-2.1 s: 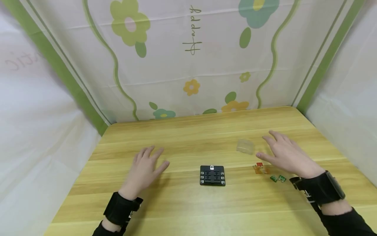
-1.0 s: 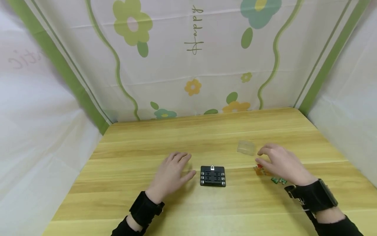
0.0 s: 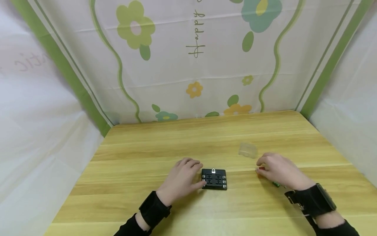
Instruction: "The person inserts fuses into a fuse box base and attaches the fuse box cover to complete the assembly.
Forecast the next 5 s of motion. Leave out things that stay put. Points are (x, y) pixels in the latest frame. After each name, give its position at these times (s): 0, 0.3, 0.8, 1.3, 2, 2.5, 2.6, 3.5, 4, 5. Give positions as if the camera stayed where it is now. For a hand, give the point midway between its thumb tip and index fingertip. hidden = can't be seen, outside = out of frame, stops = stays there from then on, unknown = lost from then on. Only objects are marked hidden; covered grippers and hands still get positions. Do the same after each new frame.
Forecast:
left hand: (204, 176) (207, 178) (209, 183) stops

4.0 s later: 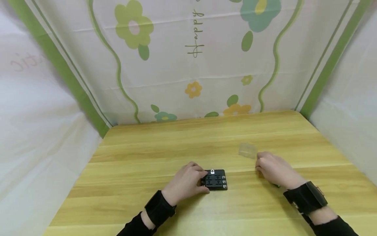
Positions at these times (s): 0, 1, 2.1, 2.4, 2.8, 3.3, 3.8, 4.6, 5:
small orange-red blade fuse: hidden hidden hidden hidden (250, 163) (250, 164) (248, 164) (239, 164) (234, 167)
right hand: (259, 171) (257, 168) (259, 165) (255, 163) (252, 164) (252, 165) (251, 165) (241, 166) (237, 168)

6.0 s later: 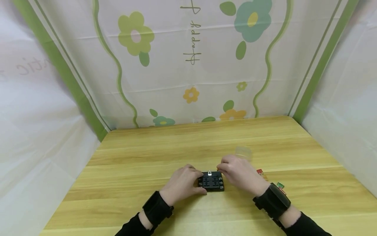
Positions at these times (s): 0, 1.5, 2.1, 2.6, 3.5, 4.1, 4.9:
small orange-red blade fuse: (218, 170) (204, 173) stops
right hand: (219, 172) (208, 178) stops

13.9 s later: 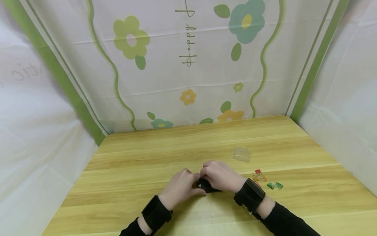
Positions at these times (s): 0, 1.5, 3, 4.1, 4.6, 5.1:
right hand: (203, 180) (221, 172) (254, 177) (256, 182) stops

